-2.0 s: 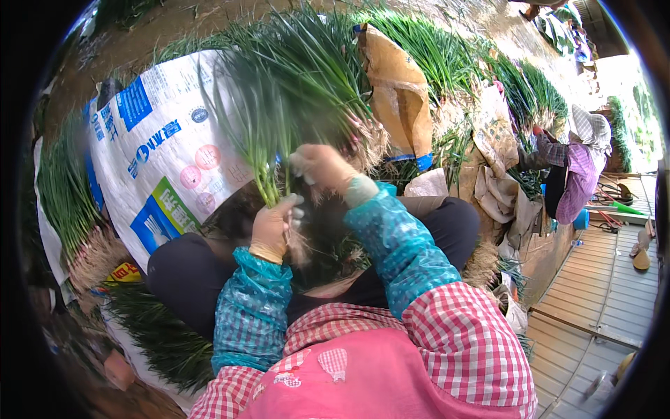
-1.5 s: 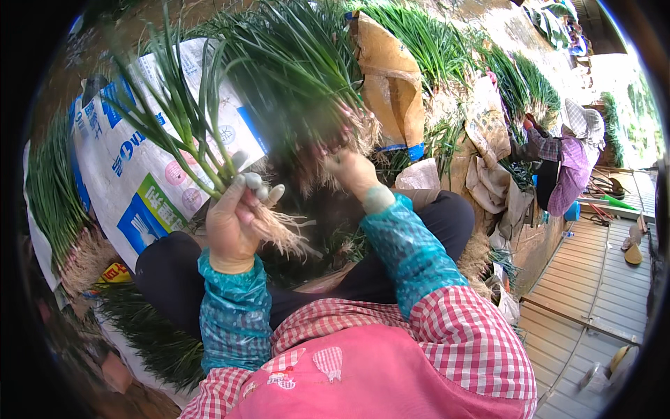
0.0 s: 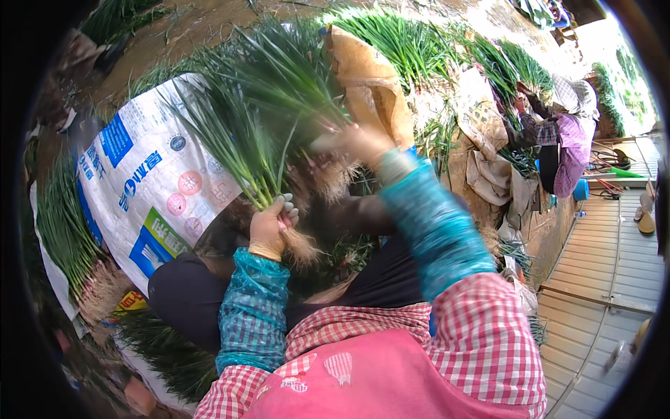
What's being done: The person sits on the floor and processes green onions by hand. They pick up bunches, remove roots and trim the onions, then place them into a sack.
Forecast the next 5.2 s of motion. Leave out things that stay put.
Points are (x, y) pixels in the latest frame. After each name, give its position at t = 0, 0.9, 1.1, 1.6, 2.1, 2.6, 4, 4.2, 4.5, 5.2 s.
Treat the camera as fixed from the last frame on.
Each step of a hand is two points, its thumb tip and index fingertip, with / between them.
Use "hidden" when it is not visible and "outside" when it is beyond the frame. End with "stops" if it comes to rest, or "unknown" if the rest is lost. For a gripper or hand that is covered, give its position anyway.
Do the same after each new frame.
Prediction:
bunch of green onions: (251, 173) (244, 187) (230, 179) (250, 181) (250, 187) (246, 182) (224, 183) (236, 179) (239, 178) (233, 184)
left hand: (278, 195)/(288, 195) (278, 202)/(286, 199) (269, 199)/(276, 192) (282, 203)/(283, 214) (274, 200)/(279, 206) (270, 199)/(276, 203) (263, 197)/(268, 196) (278, 192)/(280, 193) (271, 196)/(272, 206) (257, 203)/(263, 211)
right hand: (319, 143)/(333, 146) (322, 140)/(333, 135) (325, 133)/(334, 131) (280, 195)/(278, 178) (336, 150)/(323, 155) (287, 169)/(287, 184) (323, 160)/(334, 158) (296, 200)/(300, 194) (288, 186)/(282, 208) (293, 150)/(288, 162)

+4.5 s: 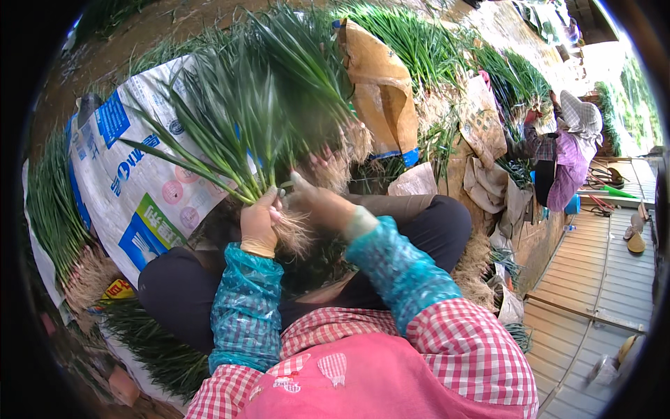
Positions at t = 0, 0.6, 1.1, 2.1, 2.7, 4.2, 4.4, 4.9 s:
bunch of green onions: (243, 168) (236, 174) (245, 175) (246, 172) (245, 175) (199, 189) (166, 188) (228, 177)
left hand: (275, 189)/(275, 200) (260, 196)/(265, 204) (274, 200)/(274, 202) (279, 199)/(278, 199) (272, 196)/(274, 195) (222, 203)/(231, 209) (202, 210)/(214, 199) (261, 199)/(266, 187)
right hand: (294, 180)/(284, 203) (301, 144)/(295, 156) (293, 151)/(286, 162) (273, 166)/(282, 160) (299, 157)/(292, 161) (301, 183)/(296, 193) (303, 243)/(301, 227) (315, 160)/(316, 161)

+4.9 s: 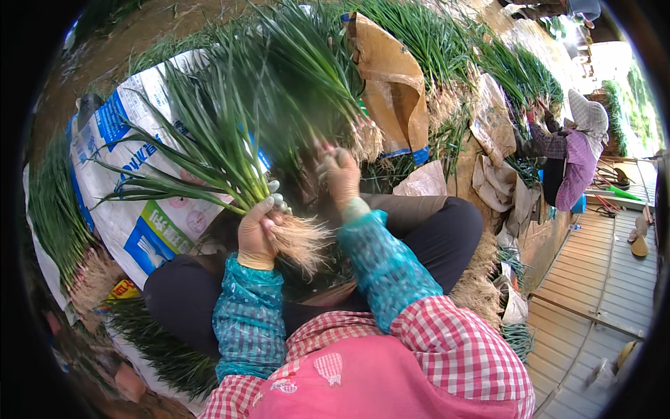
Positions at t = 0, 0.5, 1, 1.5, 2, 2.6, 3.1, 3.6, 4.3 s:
bunch of green onions: (236, 176) (254, 176) (242, 178) (246, 183) (238, 190) (249, 174) (249, 170) (264, 165) (246, 166)
left hand: (271, 199)/(276, 186) (280, 203)/(286, 204) (279, 208)/(281, 202) (266, 215)/(279, 204) (262, 230)/(265, 205) (283, 203)/(290, 186) (285, 207)/(295, 185) (287, 194)/(296, 189) (272, 204)/(277, 198)
right hand: (326, 157)/(327, 158) (298, 223)/(299, 211) (283, 175)/(289, 180) (288, 158)/(271, 164) (276, 223)/(274, 223) (340, 160)/(347, 162) (360, 133)/(366, 130) (306, 215)/(311, 210) (289, 166)/(272, 179)

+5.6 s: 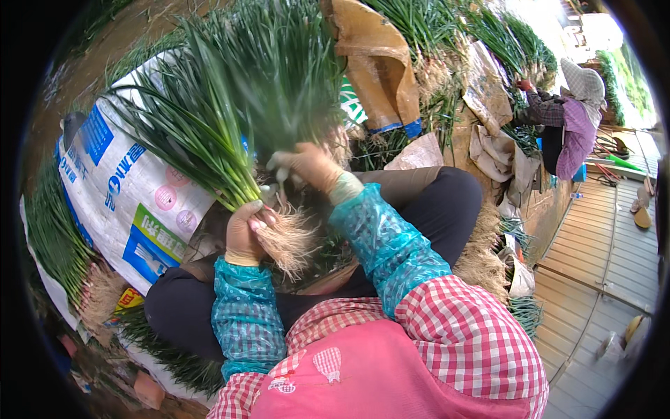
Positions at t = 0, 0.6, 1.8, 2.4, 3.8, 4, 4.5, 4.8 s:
bunch of green onions: (223, 170) (209, 172) (222, 162) (234, 164) (233, 169) (217, 174) (223, 162) (238, 159)
left hand: (258, 203)/(262, 204) (233, 216)/(251, 195) (249, 195)/(262, 172) (260, 193)/(279, 179) (251, 201)/(267, 194) (231, 207)/(247, 184) (252, 190)/(266, 174) (265, 185)/(278, 175)
right hand: (275, 158)/(276, 167) (286, 200)/(294, 202) (320, 151)/(326, 144) (311, 169)/(305, 163) (285, 188)/(290, 178) (323, 162)/(322, 155) (297, 147)/(303, 145) (304, 164)/(305, 163)

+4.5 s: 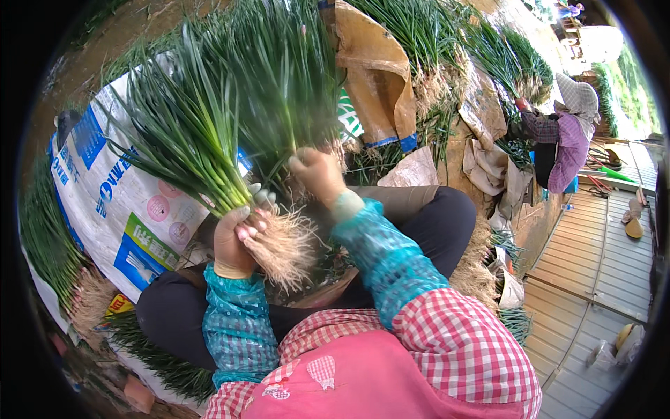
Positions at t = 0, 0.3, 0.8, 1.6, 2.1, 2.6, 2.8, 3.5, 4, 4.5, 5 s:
bunch of green onions: (217, 176) (231, 172) (227, 171) (223, 170) (228, 172) (235, 170) (249, 165) (229, 175) (241, 179) (228, 193) (244, 176)
left hand: (246, 206)/(260, 189) (259, 200)/(272, 189) (254, 212)/(264, 189) (255, 204)/(263, 184) (259, 205)/(269, 188) (267, 202)/(276, 187) (281, 202)/(291, 187) (243, 219)/(261, 197) (273, 214)/(265, 237) (254, 234)/(263, 207) (278, 214)/(282, 220)
right hand: (291, 160)/(296, 158) (299, 180)/(300, 177) (459, 44)/(467, 48) (367, 127)/(356, 122) (337, 136)/(329, 138) (340, 135)/(338, 135) (302, 173)/(304, 172) (382, 88)/(393, 81) (274, 188)/(277, 191) (298, 229)/(305, 225) (308, 206)/(302, 199)

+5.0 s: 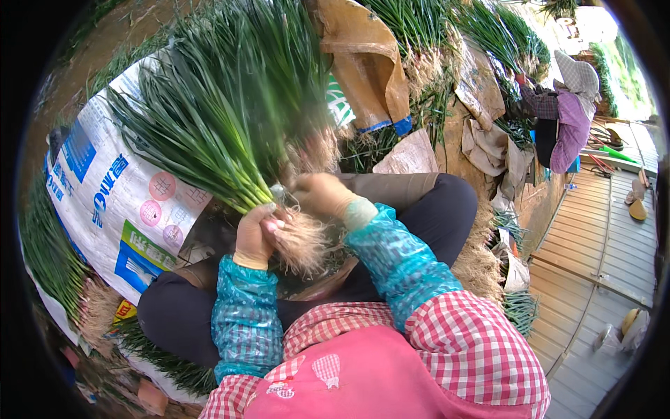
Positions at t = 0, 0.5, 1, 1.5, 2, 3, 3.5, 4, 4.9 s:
bunch of green onions: (232, 173) (223, 180) (219, 182) (223, 176) (230, 174) (226, 171) (228, 180) (229, 178) (217, 194)
left hand: (270, 209)/(274, 215) (253, 213)/(269, 201) (253, 219)/(262, 202) (257, 210)/(269, 195) (262, 209)/(260, 225) (251, 204)/(265, 182) (243, 212)/(264, 189) (243, 215)/(262, 198) (213, 236)/(238, 201)
right hand: (302, 198)/(296, 190) (300, 143)/(299, 154) (277, 174)/(283, 179) (280, 191)/(287, 191) (264, 174)/(266, 173) (288, 142)/(285, 138) (308, 201)/(301, 192) (269, 186)/(274, 190) (297, 222)/(325, 221)

